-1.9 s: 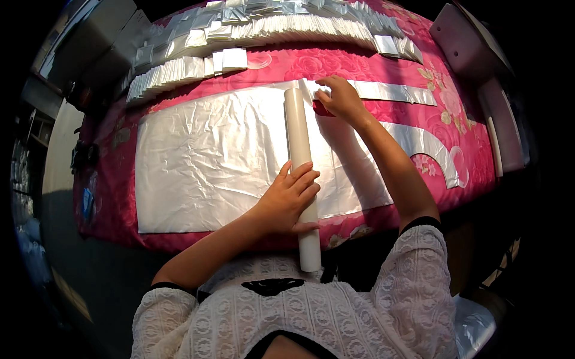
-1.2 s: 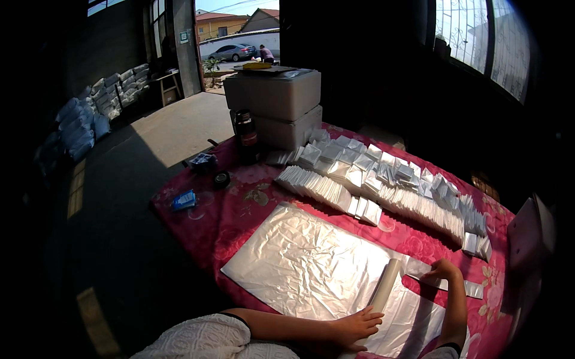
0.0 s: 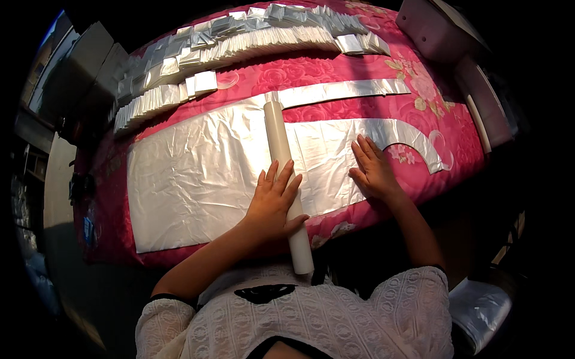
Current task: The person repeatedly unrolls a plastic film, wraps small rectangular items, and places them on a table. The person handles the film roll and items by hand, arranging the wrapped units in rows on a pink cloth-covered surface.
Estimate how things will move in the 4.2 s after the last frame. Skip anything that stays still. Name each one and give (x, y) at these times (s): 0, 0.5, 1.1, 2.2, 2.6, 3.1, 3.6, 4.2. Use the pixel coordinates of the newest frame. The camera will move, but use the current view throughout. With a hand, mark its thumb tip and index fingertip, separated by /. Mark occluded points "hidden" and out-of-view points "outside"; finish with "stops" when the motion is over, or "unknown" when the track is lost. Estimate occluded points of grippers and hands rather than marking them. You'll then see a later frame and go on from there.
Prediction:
thin white plastic apron: (247, 166) (246, 172) (249, 178) (226, 177) (227, 175) (224, 178) (205, 180) (188, 186)
left hand: (304, 217)/(298, 177) (305, 212)/(297, 176) (307, 198)/(311, 184) (264, 192)/(261, 164) (280, 191)/(270, 159) (278, 192)/(271, 160) (281, 191)/(275, 158) (288, 189)/(274, 155)
right hand: (350, 171)/(355, 145) (421, 145)/(421, 140) (313, 209)/(315, 197) (304, 250)/(319, 248) (278, 175)/(307, 189) (347, 74)/(336, 70) (210, 105)/(203, 101) (228, 198)/(212, 180)

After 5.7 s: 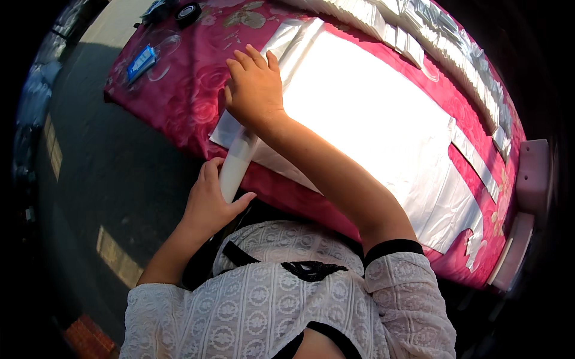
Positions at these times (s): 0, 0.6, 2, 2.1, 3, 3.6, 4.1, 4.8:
white plastic pipe: (252, 121) (326, 114) (343, 157) (329, 172) (282, 203) (385, 165) (385, 165) (408, 182)
thin white plastic apron: (262, 99) (339, 93) (362, 145) (357, 159) (403, 157) (398, 154) (390, 151) (376, 176)
left hand: (245, 192)/(225, 159) (295, 193)/(294, 168) (309, 200)/(303, 195) (296, 213)/(292, 207) (235, 242)/(243, 227) (352, 205)/(384, 181) (334, 247)/(357, 207) (335, 234)/(366, 210)
right hand: (232, 84)/(235, 60) (338, 62)/(329, 57) (385, 108)/(377, 104) (411, 107)/(406, 102) (454, 136)/(451, 137) (422, 117)/(420, 120) (418, 135)/(423, 117) (418, 204)/(426, 183)

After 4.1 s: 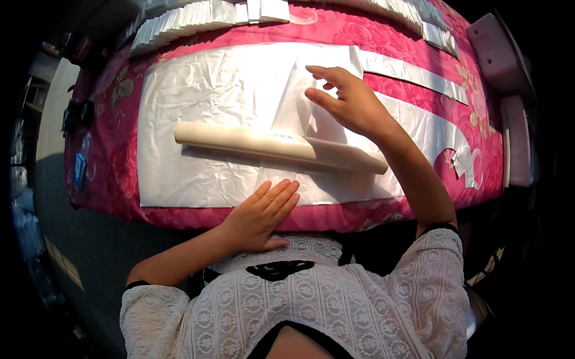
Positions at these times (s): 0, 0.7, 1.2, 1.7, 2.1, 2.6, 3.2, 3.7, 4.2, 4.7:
white plastic pipe: (283, 145) (325, 147) (305, 63) stops
thin white plastic apron: (292, 126) (290, 157) (288, 147) (290, 160) (291, 169) (292, 134) (293, 133) (288, 169) (284, 138) (297, 136)
left hand: (290, 244)/(292, 196) (288, 230)/(304, 195) (285, 228)/(303, 209) (269, 231)/(281, 212) (281, 228)/(279, 154) (299, 195)/(291, 144) (277, 164)/(289, 145) (280, 187)/(283, 155) (275, 143)/(247, 115) (307, 160)/(285, 114)
right hand: (311, 92)/(313, 68) (360, 160)/(352, 135) (327, 74)/(315, 51) (311, 190)/(289, 173) (309, 177)/(298, 166) (304, 144)/(309, 149) (316, 147)/(299, 133) (308, 163)/(304, 159) (301, 135)/(310, 147) (300, 135)/(310, 143)

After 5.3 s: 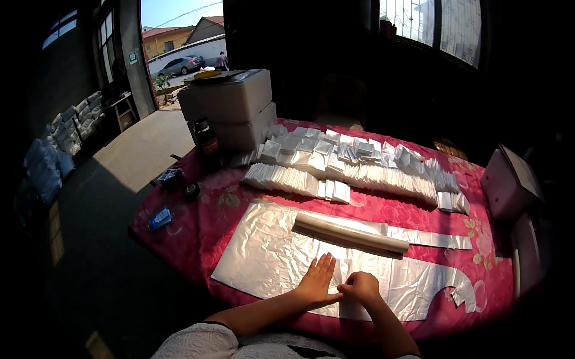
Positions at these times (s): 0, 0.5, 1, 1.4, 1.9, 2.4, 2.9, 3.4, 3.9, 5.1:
white plastic pipe: (351, 235) (351, 235) (351, 235) (351, 235) (351, 235) (351, 235) (351, 235) (353, 276) (356, 288) (364, 291)
thin white plastic apron: (339, 278) (328, 272) (328, 273) (333, 271) (329, 241) (324, 212) (345, 193) stops
thin white plastic apron: (319, 251) (319, 251) (319, 251) (319, 251) (319, 251) (319, 251) (319, 251) (319, 251) (319, 251) (339, 272)
left hand: (341, 294)/(331, 260) (314, 309)/(323, 288) (307, 307)/(315, 290) (297, 321)/(303, 315) (265, 324)/(272, 327) (264, 309)/(268, 295) (271, 308)/(277, 296) (322, 310)/(332, 281) (360, 306)/(367, 277) (371, 313)/(379, 289)
right hand: (337, 289)/(348, 287) (336, 287)/(346, 288) (338, 288)/(347, 288) (341, 285)/(347, 285) (256, 318)/(259, 298) (333, 216)/(333, 217) (351, 200)/(359, 200) (358, 295)/(362, 280) (451, 284)/(457, 276) (458, 286)/(461, 286)

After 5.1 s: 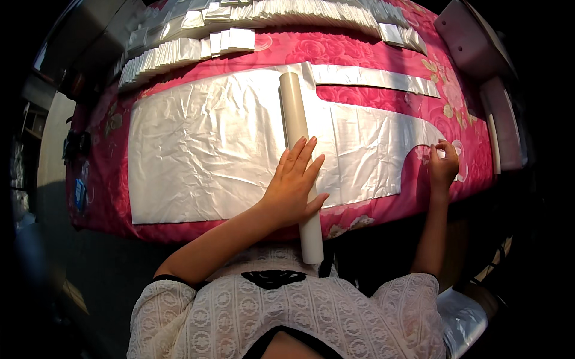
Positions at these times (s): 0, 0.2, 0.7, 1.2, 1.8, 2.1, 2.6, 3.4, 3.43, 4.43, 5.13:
white plastic pipe: (302, 166) (300, 162) (301, 165) (307, 167) (305, 166) (305, 166) (305, 166) (299, 171) (297, 172) (151, 188) (173, 183)
thin white plastic apron: (265, 144) (262, 148) (229, 150) (232, 148) (229, 147) (223, 146) (220, 146) (197, 158) (197, 159) (150, 158) (166, 159)
left hand: (323, 194)/(324, 158) (321, 191)/(320, 162) (170, 181)/(172, 178) (199, 157)/(205, 132) (290, 180)/(288, 145) (295, 181)/(291, 145) (299, 176)/(294, 142) (160, 208)/(150, 191) (155, 209)/(147, 193) (138, 229)/(129, 212) (134, 190)/(123, 179)
right hand: (433, 145)/(437, 146) (348, 172)/(353, 168) (302, 242)/(327, 235) (306, 238)/(321, 240) (315, 78)/(306, 91) (412, 52)/(399, 41) (149, 173)/(149, 156) (307, 186)/(293, 155) (303, 187)/(288, 156) (165, 203)/(146, 180) (196, 202)/(173, 176)

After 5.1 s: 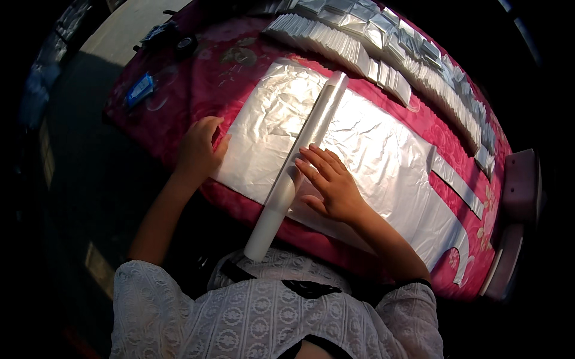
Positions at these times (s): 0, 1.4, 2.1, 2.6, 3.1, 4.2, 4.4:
white plastic pipe: (295, 169) (321, 180) (323, 179) (321, 178) (318, 181) (322, 180) (311, 174)
thin white plastic apron: (307, 144) (334, 151) (335, 154) (331, 154) (332, 153) (334, 153) (324, 147)
left hand: (227, 137)/(222, 117) (232, 175)/(222, 180) (245, 136)/(238, 122) (247, 70)/(239, 68) (233, 62)/(234, 65) (254, 220)/(268, 200) (250, 223)/(263, 201)
right hand: (301, 198)/(298, 161) (310, 195)/(311, 159) (322, 194)/(324, 158) (315, 191)/(319, 157) (310, 141)/(325, 123) (329, 190)/(327, 155) (306, 183)/(305, 144)

